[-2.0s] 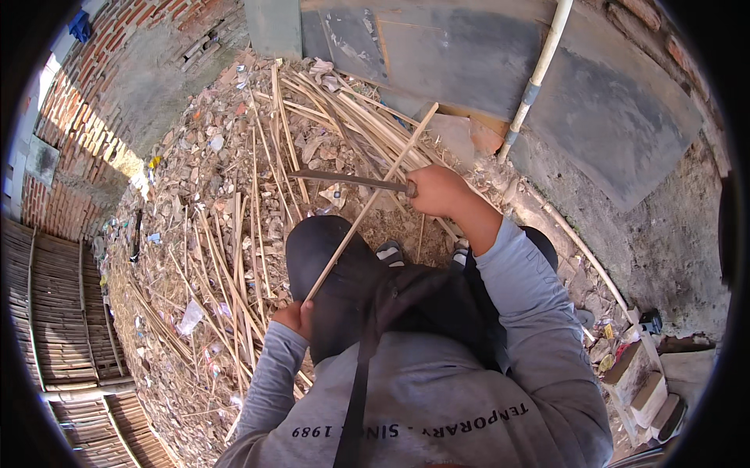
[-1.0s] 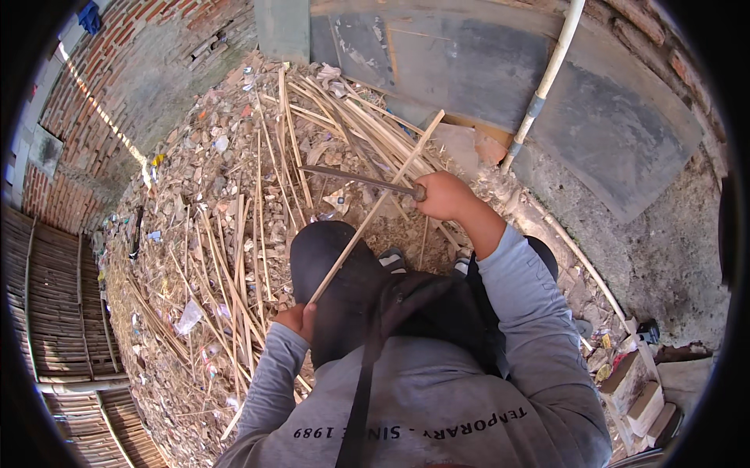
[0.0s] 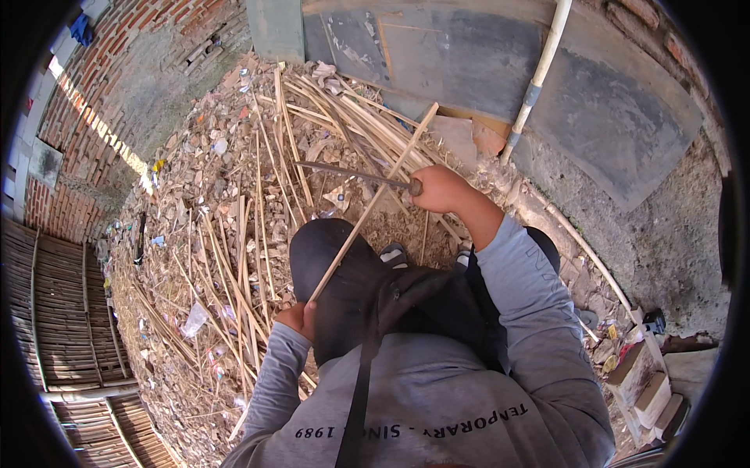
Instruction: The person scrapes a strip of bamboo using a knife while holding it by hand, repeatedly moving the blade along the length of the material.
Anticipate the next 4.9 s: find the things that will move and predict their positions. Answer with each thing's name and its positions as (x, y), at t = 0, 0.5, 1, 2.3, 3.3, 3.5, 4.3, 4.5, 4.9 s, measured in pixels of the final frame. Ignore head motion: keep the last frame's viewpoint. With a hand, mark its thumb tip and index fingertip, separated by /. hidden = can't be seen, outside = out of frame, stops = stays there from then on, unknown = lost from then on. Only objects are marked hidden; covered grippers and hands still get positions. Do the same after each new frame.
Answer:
long metal knife: (362, 174) (359, 172) (359, 171) (352, 196) (355, 185) (357, 185) (354, 185) (355, 181) (353, 179)

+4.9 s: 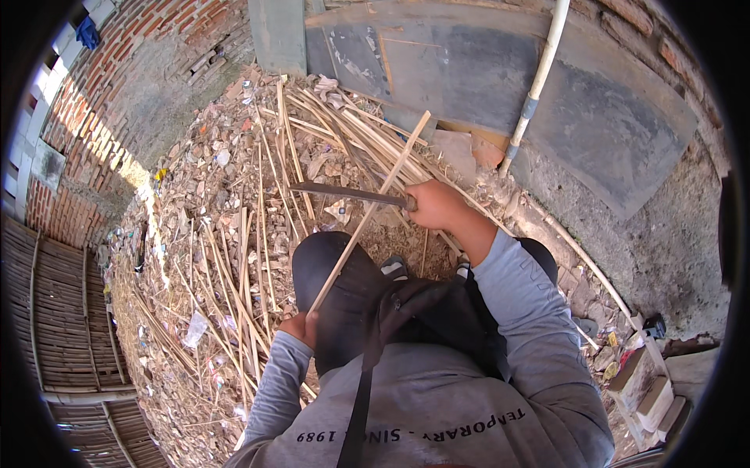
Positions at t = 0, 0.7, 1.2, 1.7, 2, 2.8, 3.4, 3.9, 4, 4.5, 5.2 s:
long metal knife: (355, 193) (377, 167) (379, 167) (379, 159) (357, 208) (378, 167) (371, 169) (372, 174) (372, 173) (364, 187) (369, 175)
right hand: (414, 215)/(412, 205) (423, 199)/(426, 188) (423, 200)/(429, 190) (428, 196)/(432, 186) (416, 218)/(417, 209) (424, 202)/(427, 193) (421, 204)/(422, 192) (421, 203)/(424, 193) (418, 203)/(423, 193) stops

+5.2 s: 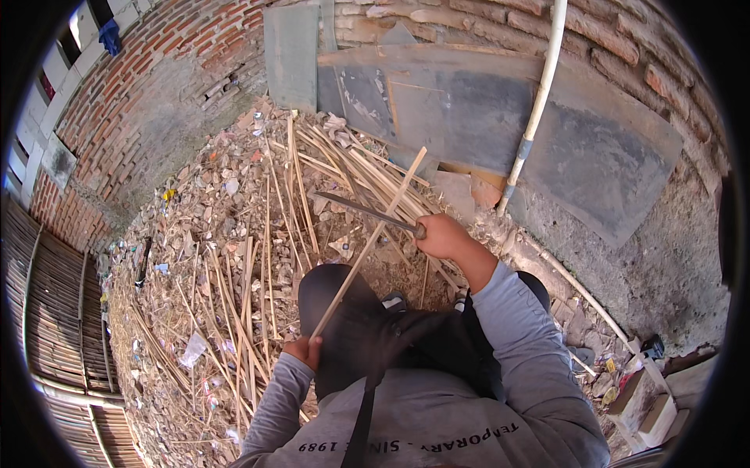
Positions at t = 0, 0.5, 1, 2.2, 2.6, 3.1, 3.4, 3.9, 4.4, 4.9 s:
long metal knife: (374, 213) (373, 212) (371, 211) (376, 215) (363, 234) (385, 201) (354, 256) (353, 250) (357, 239) (360, 252)
right hand: (416, 242)/(422, 233) (414, 243)/(421, 234) (414, 243)/(418, 234) (419, 245)/(425, 238) (419, 252)/(417, 244) (423, 237)/(426, 228) (412, 263)/(408, 256) (411, 262)/(409, 253) (414, 256)/(413, 246) (417, 259)/(415, 250)

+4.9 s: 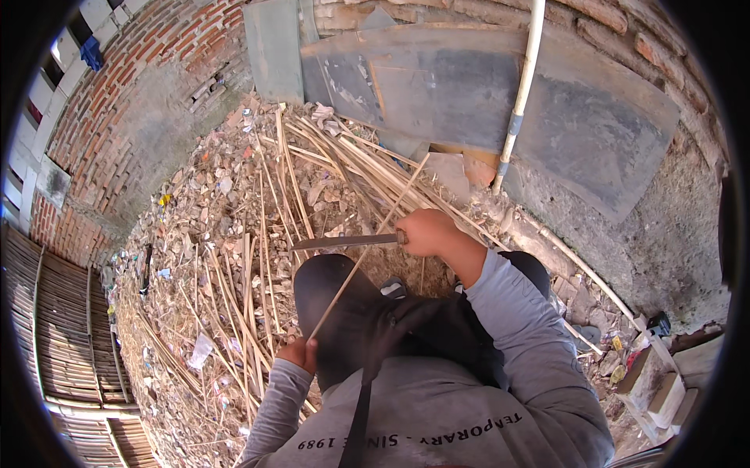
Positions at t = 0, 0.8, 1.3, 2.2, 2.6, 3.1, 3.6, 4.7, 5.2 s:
long metal knife: (353, 240) (366, 195) (361, 204) (354, 219) (349, 238) (352, 231) (359, 214) (355, 216) (352, 226)
right hand: (412, 243)/(409, 235) (414, 224)/(420, 215) (411, 227)/(414, 220) (408, 231)/(410, 222) (410, 243)/(409, 233) (407, 244)/(408, 233) (413, 234)/(412, 225) (412, 236)/(411, 227) (409, 240)/(408, 228)

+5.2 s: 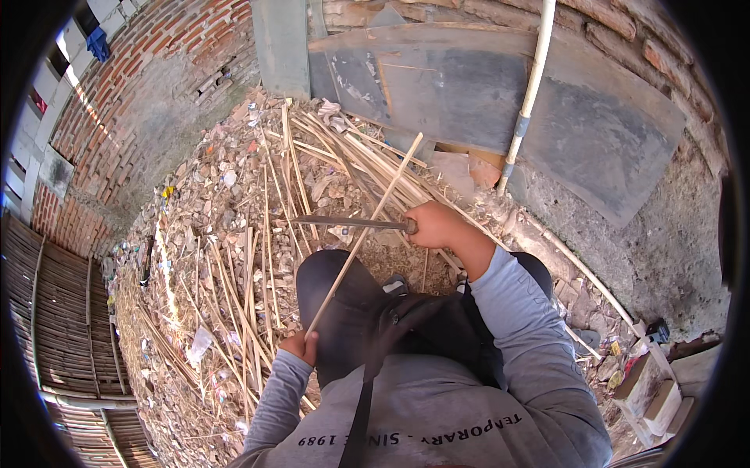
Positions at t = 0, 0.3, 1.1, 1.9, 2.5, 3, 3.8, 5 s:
long metal knife: (355, 222) (357, 222) (353, 220) (353, 228) (369, 197) (368, 209) (398, 185) (393, 180)
left hand: (314, 333)/(310, 339) (314, 334)/(311, 340) (315, 333)/(311, 341) (310, 334)/(306, 340) (305, 333)/(300, 345) stops
right hand: (412, 238)/(411, 226) (412, 238)/(412, 228) (409, 238)/(410, 228) (412, 235)/(410, 225) (420, 222)/(420, 216) (424, 229)/(421, 223) (435, 219)/(435, 211) (438, 211)/(434, 204)

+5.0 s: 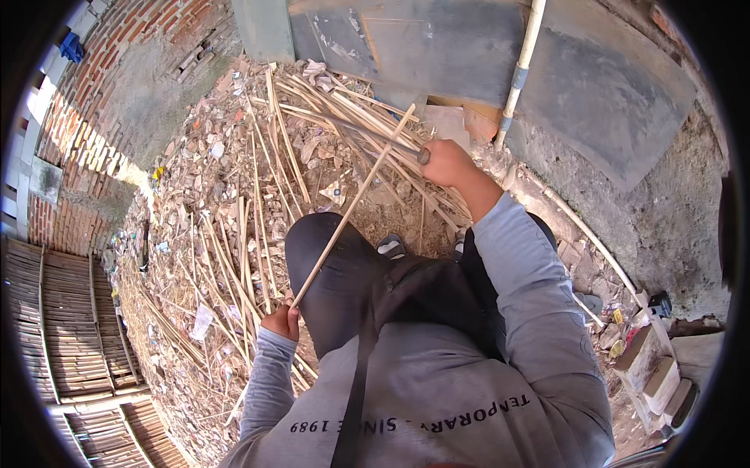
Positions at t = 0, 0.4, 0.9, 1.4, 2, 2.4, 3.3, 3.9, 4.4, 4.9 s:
long metal knife: (377, 137) (363, 157) (401, 126) (375, 130) (354, 168) (351, 168) (344, 193) (371, 150) (368, 147) (353, 160)
right hand: (428, 167)/(424, 160) (423, 176)/(419, 170) (437, 156)/(431, 147) (427, 161)/(424, 152) (416, 183)/(411, 175) (411, 184)/(409, 173) (403, 204)/(403, 192) (422, 176)/(419, 168) (414, 177)/(415, 165) (409, 186)/(409, 178)

